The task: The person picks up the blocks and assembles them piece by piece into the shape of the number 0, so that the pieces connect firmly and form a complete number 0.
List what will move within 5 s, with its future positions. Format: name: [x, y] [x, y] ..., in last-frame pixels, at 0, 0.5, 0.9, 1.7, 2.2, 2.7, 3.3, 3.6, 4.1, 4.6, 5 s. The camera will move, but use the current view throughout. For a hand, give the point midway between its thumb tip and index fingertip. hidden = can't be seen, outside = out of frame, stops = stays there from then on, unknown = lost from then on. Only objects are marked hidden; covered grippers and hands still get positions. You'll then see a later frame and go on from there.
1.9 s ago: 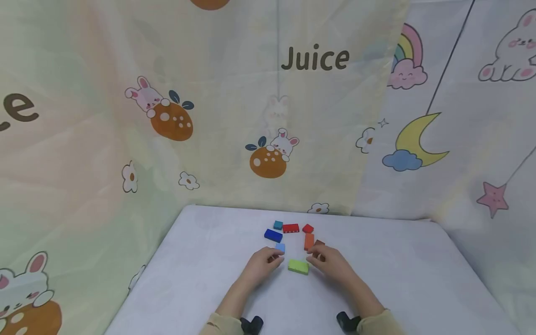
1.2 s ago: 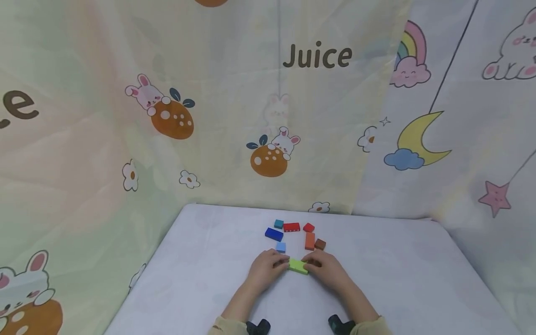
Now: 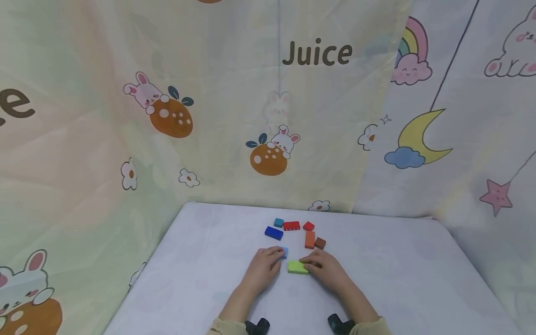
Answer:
small brown block: [320, 243] [320, 243] [320, 243] [320, 243] [320, 243] [320, 242] [320, 243] [319, 245] [318, 248] [315, 251] [312, 254]
right hand: [304, 265] [302, 265] [303, 264] [303, 265] [311, 255] [326, 241] [324, 244] [323, 246] [321, 249] [318, 253] [316, 255]

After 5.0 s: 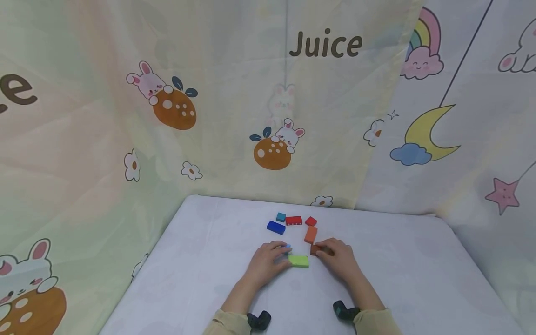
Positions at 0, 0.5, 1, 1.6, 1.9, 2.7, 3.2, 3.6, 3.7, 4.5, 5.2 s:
right hand: [318, 251] [316, 253] [315, 254] [314, 254] [313, 254] [309, 261] [310, 262] [309, 262] [309, 262] [310, 263] [312, 254]

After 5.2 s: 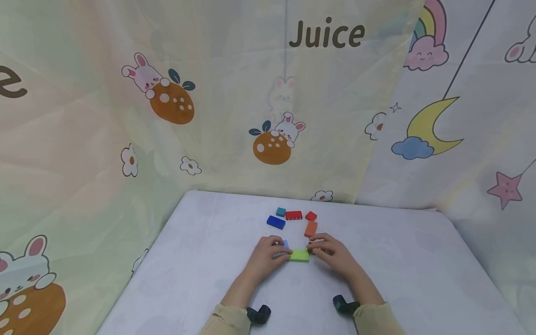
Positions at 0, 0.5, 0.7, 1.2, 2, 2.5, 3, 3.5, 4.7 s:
right hand: [311, 250] [322, 231] [319, 227] [315, 227] [319, 231] [318, 232] [318, 232] [315, 233] [314, 237]

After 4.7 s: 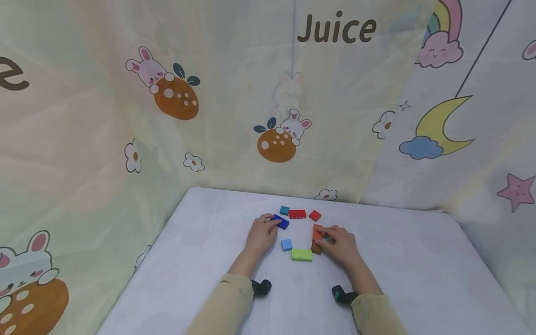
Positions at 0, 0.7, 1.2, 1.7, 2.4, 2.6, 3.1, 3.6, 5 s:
long dark blue block: [281, 221] [282, 224] [282, 225] [284, 226] [286, 230] stops
left hand: [281, 224] [284, 228] [284, 228] [286, 230] [286, 232] [287, 233] [287, 233] [286, 233] [289, 239]
right hand: [319, 237] [319, 237] [318, 237] [319, 237] [318, 237] [318, 237] [318, 237] [318, 237] [325, 227]

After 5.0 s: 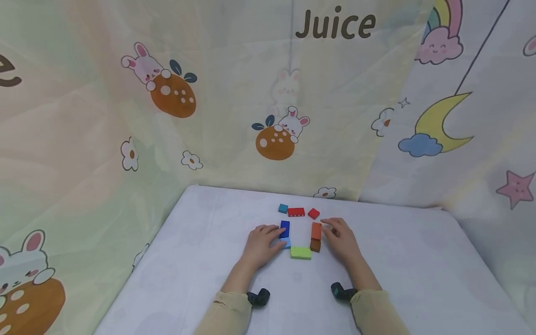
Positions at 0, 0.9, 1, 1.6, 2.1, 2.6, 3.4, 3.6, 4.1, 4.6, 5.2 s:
right hand: [324, 225] [319, 213] [319, 214] [321, 216] [320, 215] [321, 216] [322, 219] [322, 219] [321, 219] stops

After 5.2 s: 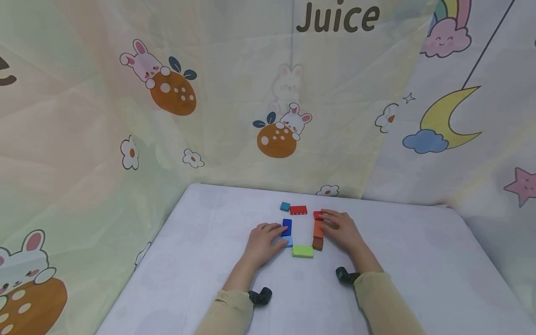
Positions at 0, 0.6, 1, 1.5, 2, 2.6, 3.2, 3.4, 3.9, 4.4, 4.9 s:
left hand: [289, 235] [287, 226] [283, 210] [287, 210] [287, 214] stops

